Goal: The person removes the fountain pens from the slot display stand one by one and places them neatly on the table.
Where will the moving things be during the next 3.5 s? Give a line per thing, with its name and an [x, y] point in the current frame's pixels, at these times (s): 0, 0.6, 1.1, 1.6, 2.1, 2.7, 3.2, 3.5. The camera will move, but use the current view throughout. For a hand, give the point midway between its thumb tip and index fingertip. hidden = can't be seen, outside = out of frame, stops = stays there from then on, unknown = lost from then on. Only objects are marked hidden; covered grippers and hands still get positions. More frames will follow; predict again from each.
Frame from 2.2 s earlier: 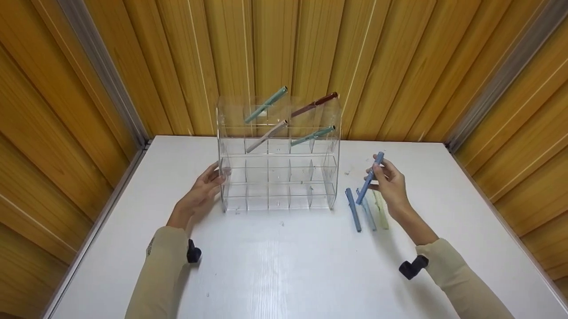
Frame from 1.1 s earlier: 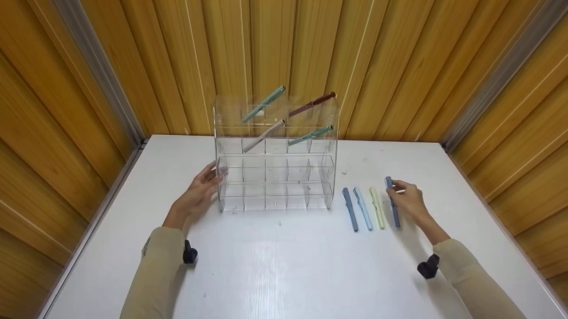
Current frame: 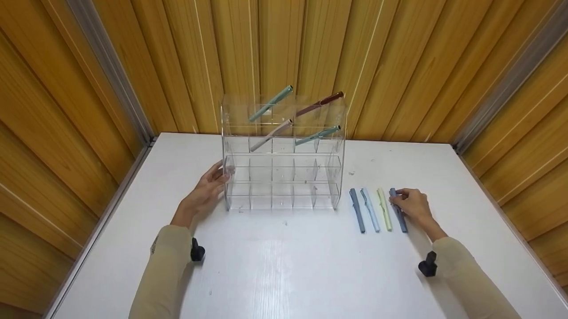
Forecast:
right hand: [398, 198] [399, 195] [402, 187] [379, 177] [358, 160] [346, 143] [332, 135] [328, 134]

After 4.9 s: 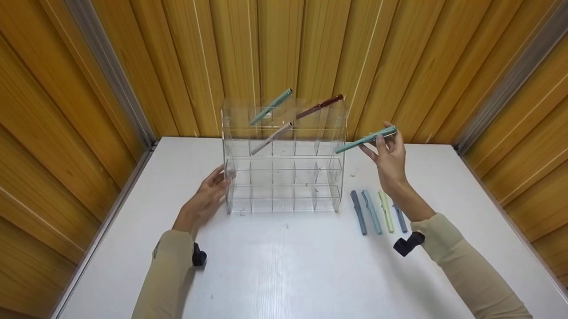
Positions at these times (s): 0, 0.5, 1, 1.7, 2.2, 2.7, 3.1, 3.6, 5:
sage green fountain pen: [366, 140] [384, 150] [405, 168] [419, 187] [418, 203] [415, 212] [415, 213] stops
right hand: [385, 131] [406, 140] [428, 157] [431, 176] [422, 191] [416, 201] [414, 202] [414, 202] [386, 173]

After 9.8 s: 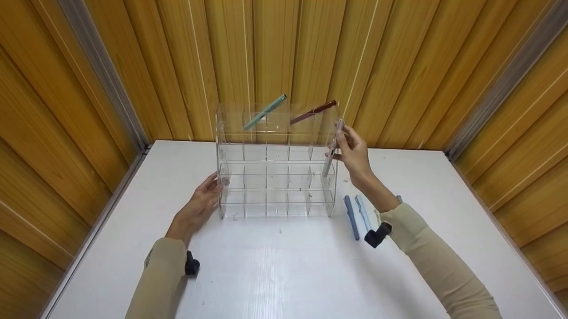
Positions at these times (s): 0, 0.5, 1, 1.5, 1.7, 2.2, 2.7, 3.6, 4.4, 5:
pale pink fountain pen: [333, 148] [352, 158] [373, 174] [397, 186] [407, 192] [420, 207] [420, 217] stops
right hand: [341, 131] [358, 142] [376, 158] [403, 173] [412, 179] [423, 195] [420, 205] [418, 208] [418, 191] [393, 175]

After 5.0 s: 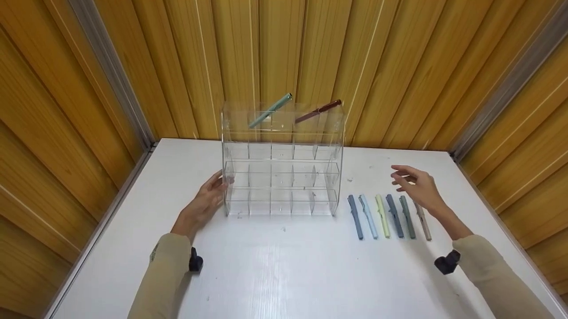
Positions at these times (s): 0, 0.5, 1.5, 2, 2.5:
right hand: [398, 175] [380, 169] [348, 126] [342, 111] [331, 109]

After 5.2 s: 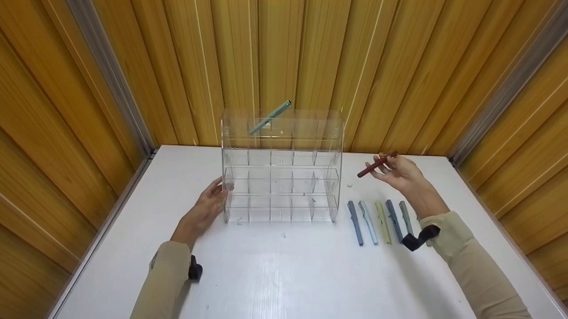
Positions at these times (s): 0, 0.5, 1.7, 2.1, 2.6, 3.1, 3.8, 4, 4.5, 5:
dark red fountain pen: [377, 164] [384, 181] [420, 199] [437, 210] [442, 224] [440, 224] [438, 226] [438, 226] [438, 226] hidden
right hand: [390, 156] [393, 168] [420, 186] [432, 198] [441, 215] [438, 217] [441, 207] [438, 198] [410, 179] [383, 162]

